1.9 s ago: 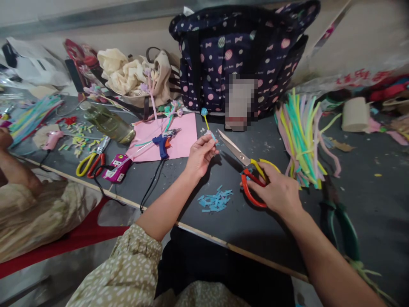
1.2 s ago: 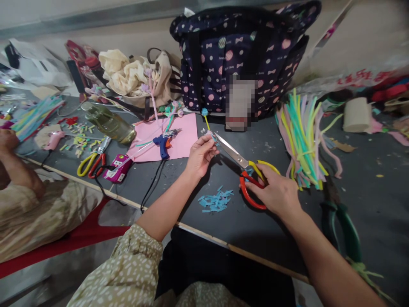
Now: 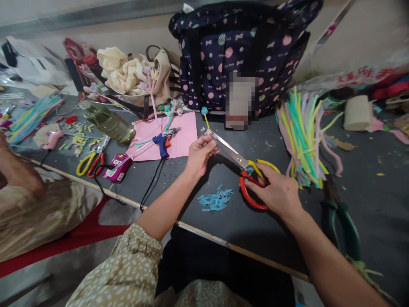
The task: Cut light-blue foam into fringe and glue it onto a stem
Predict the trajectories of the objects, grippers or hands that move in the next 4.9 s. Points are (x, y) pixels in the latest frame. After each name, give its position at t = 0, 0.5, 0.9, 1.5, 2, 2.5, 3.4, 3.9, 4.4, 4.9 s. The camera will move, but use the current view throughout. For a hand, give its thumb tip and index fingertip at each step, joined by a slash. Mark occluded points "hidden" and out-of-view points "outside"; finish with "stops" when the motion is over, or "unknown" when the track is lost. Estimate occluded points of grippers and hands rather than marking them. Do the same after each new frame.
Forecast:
large scissors with red and yellow handles: (244, 165) (244, 165) (243, 164) (244, 166) (244, 167) (243, 166) (251, 159) (258, 157) (259, 158) (269, 155)
left hand: (218, 141)/(213, 140) (219, 141)/(213, 140) (217, 141)/(211, 139) (217, 141)/(212, 139) (217, 141)/(212, 139) (218, 142)/(213, 141) (219, 143)/(218, 135) (214, 143)/(214, 130) (217, 182)/(217, 165) (234, 175)/(229, 175)
right hand: (246, 179)/(254, 165) (247, 179)/(252, 167) (242, 181)/(251, 165) (246, 180)/(251, 166) (245, 181)/(248, 168) (244, 182)/(249, 168) (251, 173)/(262, 163) (258, 168)/(267, 160) (258, 164)/(266, 161) (266, 160)/(267, 159)

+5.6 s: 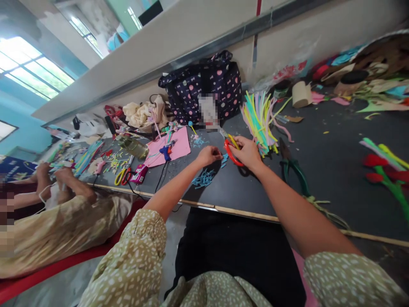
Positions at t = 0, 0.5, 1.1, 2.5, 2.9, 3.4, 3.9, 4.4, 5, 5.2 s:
large scissors with red and yellow handles: (230, 143) (225, 145) (223, 152) (221, 152) (221, 153) (224, 150) (223, 152) stops
small light-blue foam piece: (223, 158) (202, 138) (190, 135) stops
left hand: (223, 158)/(219, 158) (203, 140)/(203, 138) (191, 136)/(192, 136) (191, 137)/(191, 139) (193, 138)/(192, 139) stops
right hand: (228, 147)/(229, 143) (225, 152)/(229, 144) (222, 160)/(228, 149) (221, 161)/(225, 150) (220, 161)/(226, 152) (222, 159)/(231, 147) (223, 160)/(229, 149) stops

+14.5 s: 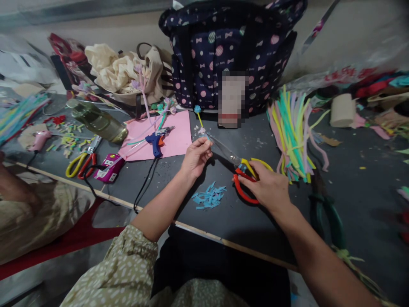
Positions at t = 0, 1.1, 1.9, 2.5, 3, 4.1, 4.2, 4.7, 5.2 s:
large scissors with red and yellow handles: (238, 165) (242, 165) (242, 164) (247, 159) (256, 154) (258, 158) (258, 159) (247, 164) (237, 169)
small light-blue foam piece: hidden hidden hidden hidden (239, 171) (232, 156) (223, 148) (204, 136) (204, 137)
left hand: (213, 142)/(207, 141) (212, 144)/(207, 141) (200, 169)/(216, 153) (198, 147)/(204, 131) (238, 175)/(236, 169) (239, 162)/(230, 159) (229, 153)/(222, 148) (206, 140)/(203, 138) (206, 142)/(205, 140)
right hand: (237, 175)/(248, 166) (241, 169)/(248, 166) (243, 169)/(251, 163) (246, 164)/(254, 157) (253, 158)/(257, 156) (255, 161)/(258, 154) (254, 164)/(260, 154) (245, 174)/(258, 162) (240, 180)/(240, 160)

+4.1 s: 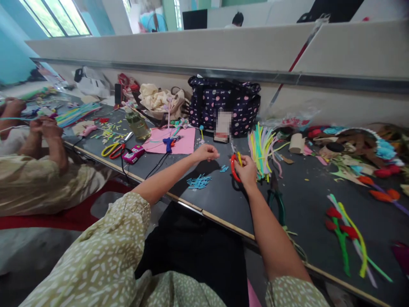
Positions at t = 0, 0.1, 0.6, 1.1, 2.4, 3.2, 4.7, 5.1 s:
large scissors with red and yellow handles: (235, 159) (234, 159) (228, 161) (221, 163) stops
small light-blue foam piece: (218, 154) (213, 148) (202, 140) (202, 140) (203, 141) stops
left hand: (221, 157)/(217, 157) (216, 151)/(213, 149) (203, 142)/(202, 142) stops
right hand: (232, 159)/(237, 158) (231, 160)/(237, 158) (225, 167)/(234, 162) (222, 171)/(223, 157) (220, 172)/(223, 160) (221, 168)/(228, 159) (218, 169)/(223, 160) (218, 170)/(223, 160)

